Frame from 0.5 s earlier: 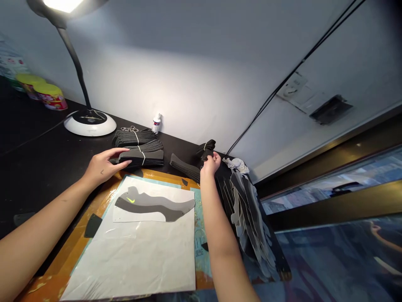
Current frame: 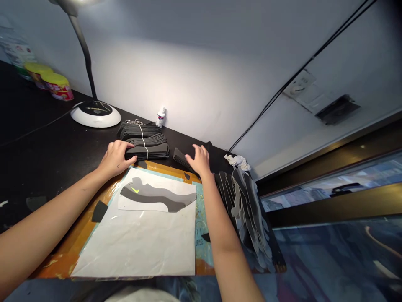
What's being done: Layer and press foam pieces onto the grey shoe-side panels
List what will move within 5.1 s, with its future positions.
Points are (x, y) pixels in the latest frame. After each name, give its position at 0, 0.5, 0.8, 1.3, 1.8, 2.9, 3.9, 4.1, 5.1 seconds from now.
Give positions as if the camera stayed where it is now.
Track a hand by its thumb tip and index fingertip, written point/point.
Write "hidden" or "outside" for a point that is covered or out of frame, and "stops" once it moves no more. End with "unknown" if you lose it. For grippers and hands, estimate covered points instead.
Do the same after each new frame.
loose stack of black foam pieces: (185, 161) (183, 164) (179, 167) (175, 169) (182, 167) (173, 174) stops
left hand: (136, 157)/(136, 148) (135, 156)/(133, 148) (135, 156)/(133, 148) (135, 155)/(133, 148) (135, 155)/(133, 148) (138, 156)/(136, 145) (149, 173)/(146, 175) (149, 173)/(146, 175) (154, 168)/(151, 160)
right hand: (189, 156)/(193, 146) (179, 168)/(182, 162) (175, 170)/(177, 164) (170, 174)/(172, 164) (177, 170)/(181, 162) (171, 179)/(166, 170) (177, 175)/(175, 169) (176, 175)/(175, 169) (165, 177)/(164, 169)

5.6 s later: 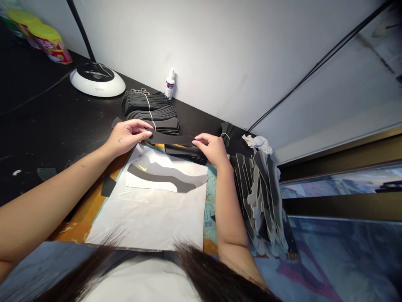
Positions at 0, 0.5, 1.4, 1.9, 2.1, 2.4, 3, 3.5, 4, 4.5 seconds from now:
left hand: (156, 135)/(152, 129) (157, 137)/(155, 133) (162, 144)/(162, 134) (158, 139)/(157, 136) (159, 138)/(157, 137) (160, 139)/(158, 139) (165, 146)/(159, 146) (161, 146)/(161, 145) stops
right hand: (194, 141)/(193, 142) (189, 157)/(189, 145) (189, 154)/(186, 145) (191, 159)/(187, 144) (188, 157)/(185, 147) stops

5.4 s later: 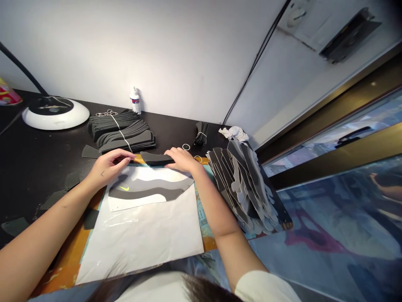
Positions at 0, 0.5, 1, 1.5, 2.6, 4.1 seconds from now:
left hand: (131, 158)/(133, 158) (139, 168)/(146, 156) (136, 163)/(140, 152) (126, 157)/(130, 151) (127, 162)/(132, 165) (125, 161)/(132, 166)
right hand: (165, 165)/(164, 157) (160, 173)/(162, 157) (182, 154)/(176, 150) (179, 156)/(176, 152) (179, 157)/(180, 153) (179, 156)/(182, 157)

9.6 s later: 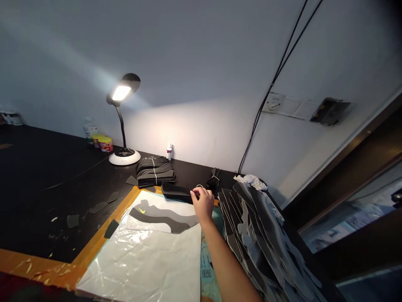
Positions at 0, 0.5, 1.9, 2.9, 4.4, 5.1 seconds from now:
single curved black foam piece: hidden (165, 195) (152, 225) (151, 226) (157, 198) (156, 199)
right hand: (193, 192)/(192, 194) (180, 194)/(180, 197) (167, 223)/(173, 228) (167, 225)/(173, 230) (173, 203)/(179, 200) (175, 204)/(178, 200)

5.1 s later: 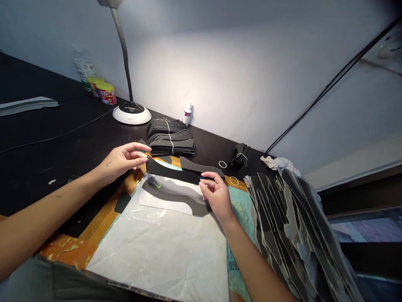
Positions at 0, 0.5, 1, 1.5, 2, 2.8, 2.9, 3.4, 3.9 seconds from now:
single curved black foam piece: (174, 173) (171, 185) (167, 201) stops
left hand: (151, 160)/(151, 151) (154, 172)/(154, 171) (149, 192)/(148, 189) (148, 189)/(149, 189) (146, 189)/(147, 190) (147, 183)/(144, 185) (146, 180)/(143, 182) (146, 182)/(142, 185) (146, 185)/(142, 186)
right hand: (198, 183)/(201, 177) (196, 178)/(192, 174) (157, 195)/(163, 196) (158, 197)/(160, 199) stops

